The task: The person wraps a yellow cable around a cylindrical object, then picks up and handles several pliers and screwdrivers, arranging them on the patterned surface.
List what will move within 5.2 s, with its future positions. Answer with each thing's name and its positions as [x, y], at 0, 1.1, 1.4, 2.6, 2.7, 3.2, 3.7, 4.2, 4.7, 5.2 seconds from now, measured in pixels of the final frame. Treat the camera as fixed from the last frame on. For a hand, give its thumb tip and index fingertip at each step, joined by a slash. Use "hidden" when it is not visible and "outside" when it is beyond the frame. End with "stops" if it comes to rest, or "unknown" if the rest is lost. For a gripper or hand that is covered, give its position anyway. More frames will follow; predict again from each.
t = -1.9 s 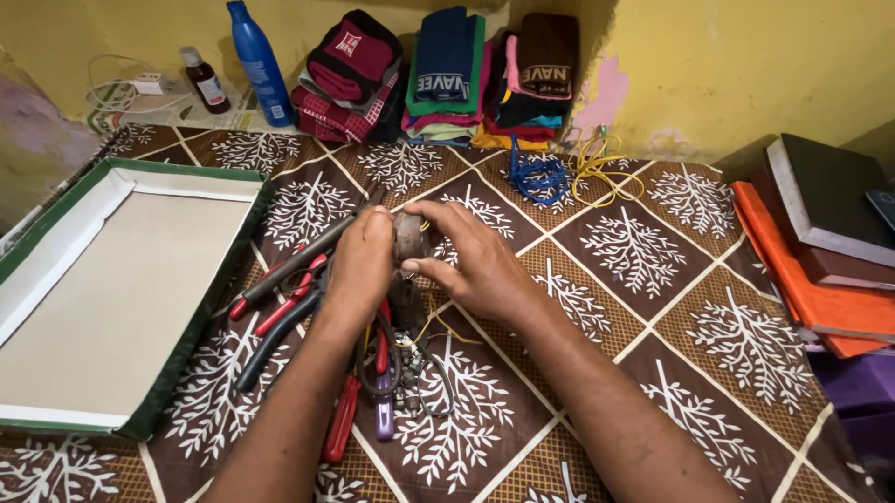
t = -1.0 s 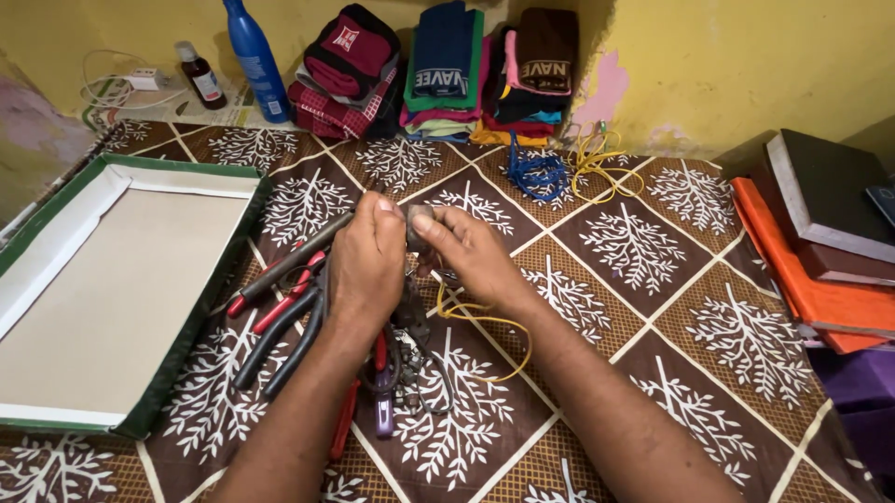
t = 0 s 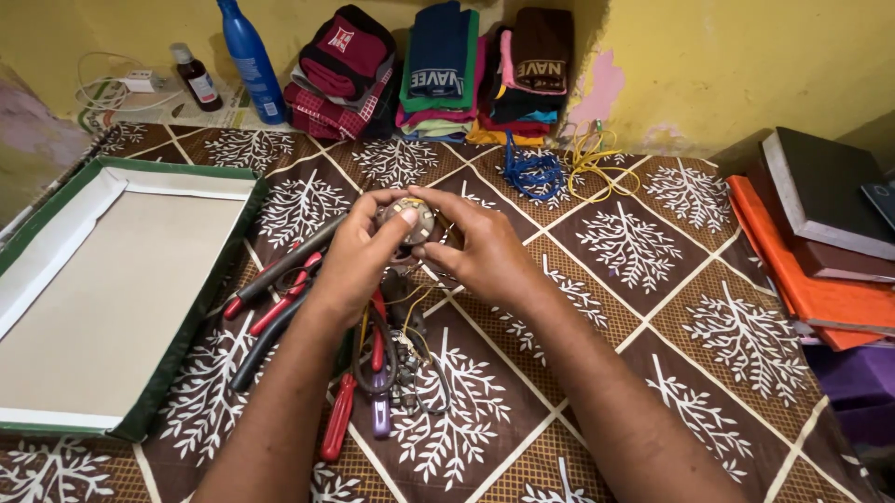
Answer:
cylindrical metal motor with pink cap and yellow wires: [408, 221] [409, 224] [406, 225] [407, 221] [407, 222] [389, 243] [380, 248] [390, 242] [399, 238] [401, 223]
left hand: [407, 211]/[409, 195] [359, 198]/[390, 228] [361, 198]/[395, 226] [361, 204]/[380, 219] [363, 204]/[381, 221] [367, 213]/[384, 237] [369, 219]/[385, 243] [370, 210]/[390, 232] [394, 214]/[411, 224] [401, 213]/[402, 205]
right hand: [413, 254]/[407, 183] [401, 259]/[417, 195] [399, 260]/[418, 197] [396, 253]/[415, 192] [399, 253]/[415, 189] [401, 274]/[385, 217] [412, 266]/[369, 247] [385, 287]/[388, 198] [402, 269]/[403, 198] [428, 219]/[425, 210]

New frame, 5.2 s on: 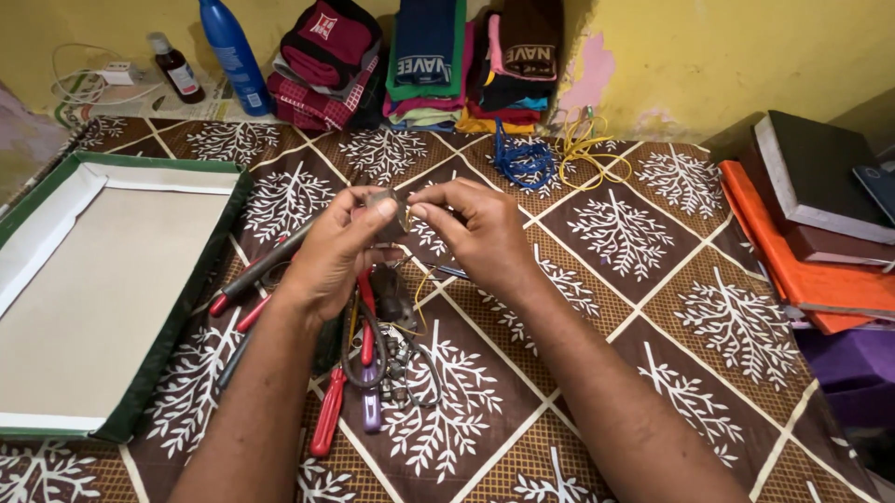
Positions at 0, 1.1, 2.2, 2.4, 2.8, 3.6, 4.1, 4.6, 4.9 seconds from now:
cylindrical metal motor with pink cap and yellow wires: [387, 214] [384, 217] [375, 188] [379, 193] [374, 185] [390, 186] [388, 187] [391, 189] [385, 181]
left hand: [387, 203]/[389, 195] [403, 224]/[401, 195] [388, 201]/[375, 153] [393, 215]/[377, 162] [389, 205]/[366, 152] [395, 212]/[378, 156] [388, 197]/[384, 175] [381, 196]/[383, 173] [368, 185]/[373, 169]
right hand: [415, 209]/[411, 199] [426, 204]/[426, 196] [426, 191]/[420, 193] [420, 196]/[418, 197] [410, 204]/[415, 201] [419, 204]/[421, 191] [413, 204]/[418, 175] [429, 197]/[413, 177] [434, 203]/[412, 190]

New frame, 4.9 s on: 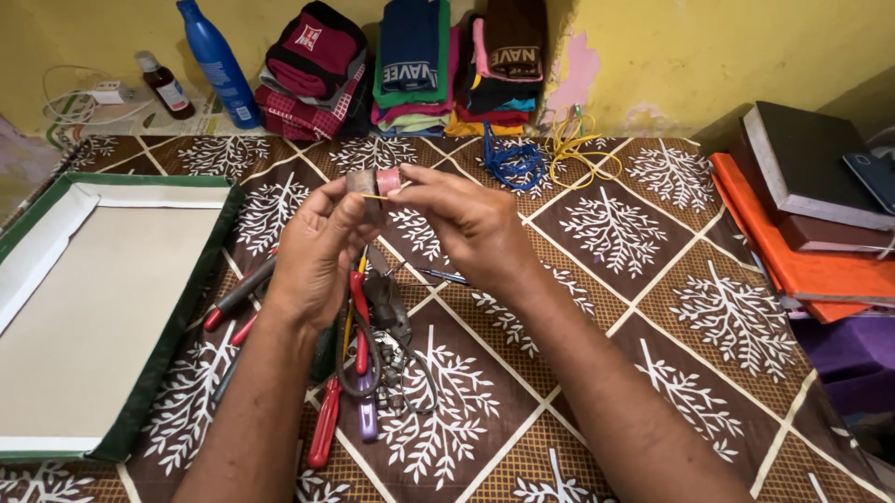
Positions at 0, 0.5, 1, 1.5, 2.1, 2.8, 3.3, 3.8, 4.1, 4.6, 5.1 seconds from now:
cylindrical metal motor with pink cap and yellow wires: [371, 190] [376, 211] [376, 210] [382, 202] [394, 207] [401, 207] [389, 209] [385, 207] [390, 208] [402, 216] [411, 222]
left hand: [353, 195]/[360, 178] [346, 186]/[392, 203] [355, 190]/[373, 191] [370, 203]/[377, 175] [391, 221]/[392, 179] [395, 222]/[397, 175] [383, 215]/[388, 180] [381, 213]/[384, 181] [382, 213]/[385, 180] [394, 223]/[401, 186] [401, 233]/[410, 196]
right hand: [420, 209]/[397, 197] [404, 219]/[390, 184] [410, 210]/[393, 189] [442, 184]/[431, 173] [444, 188]/[432, 180] [461, 178]/[454, 170] [441, 200]/[437, 191] [427, 206]/[404, 193] [455, 199]/[412, 182] [451, 198]/[417, 186] [442, 196]/[431, 185]

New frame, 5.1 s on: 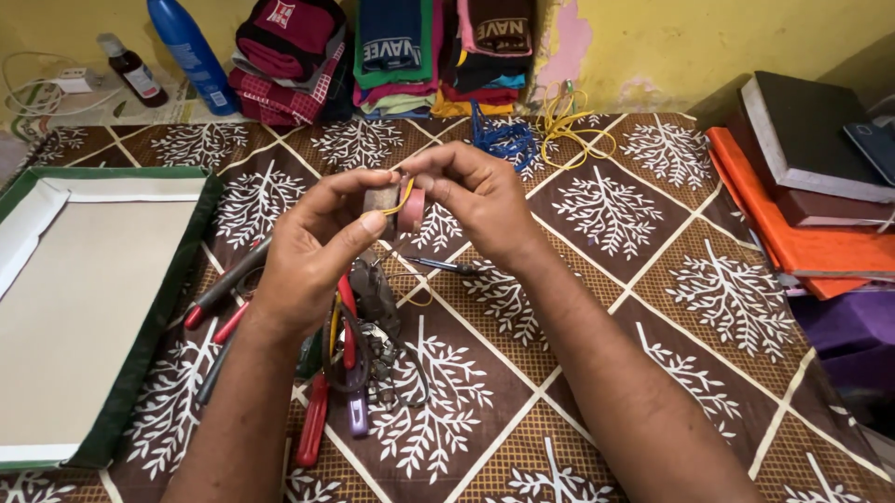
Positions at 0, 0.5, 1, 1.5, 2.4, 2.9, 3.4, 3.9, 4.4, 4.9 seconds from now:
cylindrical metal motor with pink cap and yellow wires: [392, 208] [397, 209] [353, 185] [342, 178] [369, 198] [379, 217] [387, 228] [364, 190] [350, 184] [367, 199]
left hand: [380, 220]/[388, 180] [381, 220]/[388, 177] [342, 190]/[339, 157] [335, 189]/[327, 155] [370, 213]/[369, 175] [373, 226]/[382, 191] [365, 226]/[385, 192] [327, 186]/[343, 155] [343, 189]/[340, 157] [366, 210]/[363, 172]
right hand: [423, 179]/[412, 168] [421, 189]/[410, 179] [377, 221]/[365, 213] [372, 244]/[365, 251] [396, 203]/[398, 197] [403, 197]/[404, 191] [416, 179]/[411, 173] [395, 217]/[391, 221] [382, 231]/[371, 232] [396, 219]/[386, 220]

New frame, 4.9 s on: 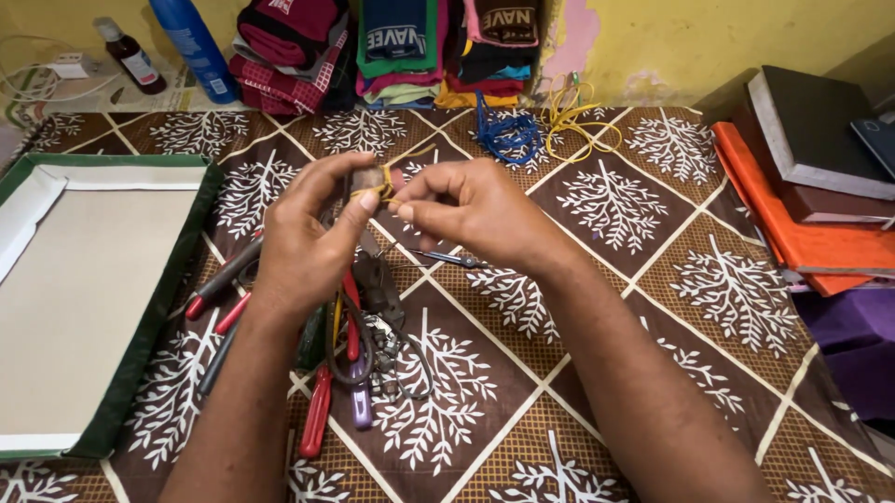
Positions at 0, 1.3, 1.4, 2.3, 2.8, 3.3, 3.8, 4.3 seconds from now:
cylindrical metal motor with pink cap and yellow wires: [373, 186] [366, 178] [366, 176] [367, 173] [379, 170] [403, 186] [417, 189] [443, 162]
left hand: [372, 197]/[369, 158] [321, 170]/[348, 143] [320, 167]/[347, 142] [341, 167]/[345, 153] [390, 197]/[363, 148] [413, 217]/[391, 153] [429, 209]/[398, 154] [457, 169]/[426, 141]
right hand: [403, 207]/[392, 208] [411, 180]/[395, 175] [407, 185]/[393, 176] [400, 207]/[402, 198] [424, 182]/[395, 181] [434, 161]/[394, 161] [434, 167]/[402, 172] [457, 188]/[456, 118]

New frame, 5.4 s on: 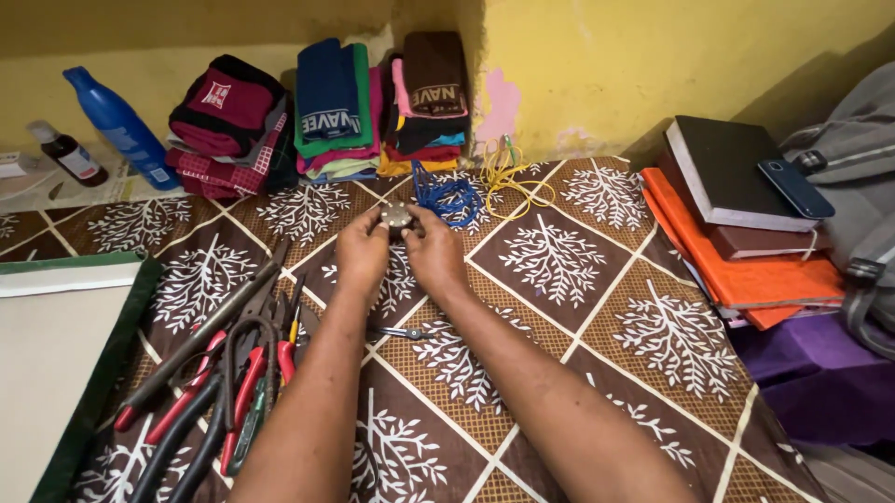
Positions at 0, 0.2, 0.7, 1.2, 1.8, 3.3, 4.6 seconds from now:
cylindrical metal motor with pink cap and yellow wires: [396, 219] [389, 211] [383, 202] [382, 203] [384, 211] stops
small slim dark metal tool: [400, 333] [400, 333] [400, 333] [400, 333] [381, 324] [355, 319] [406, 268]
left hand: [384, 225]/[386, 208] [378, 216]/[381, 197] [378, 213]/[380, 189] [362, 218]/[360, 195] [318, 269]/[323, 249] [321, 313]/[326, 309] [396, 285]/[406, 262]
right hand: [406, 232]/[411, 206] [404, 229]/[403, 195] [398, 230]/[397, 185] [407, 243]/[410, 201] [358, 306]/[361, 291] [362, 346]/[357, 334] [410, 274]/[406, 258]

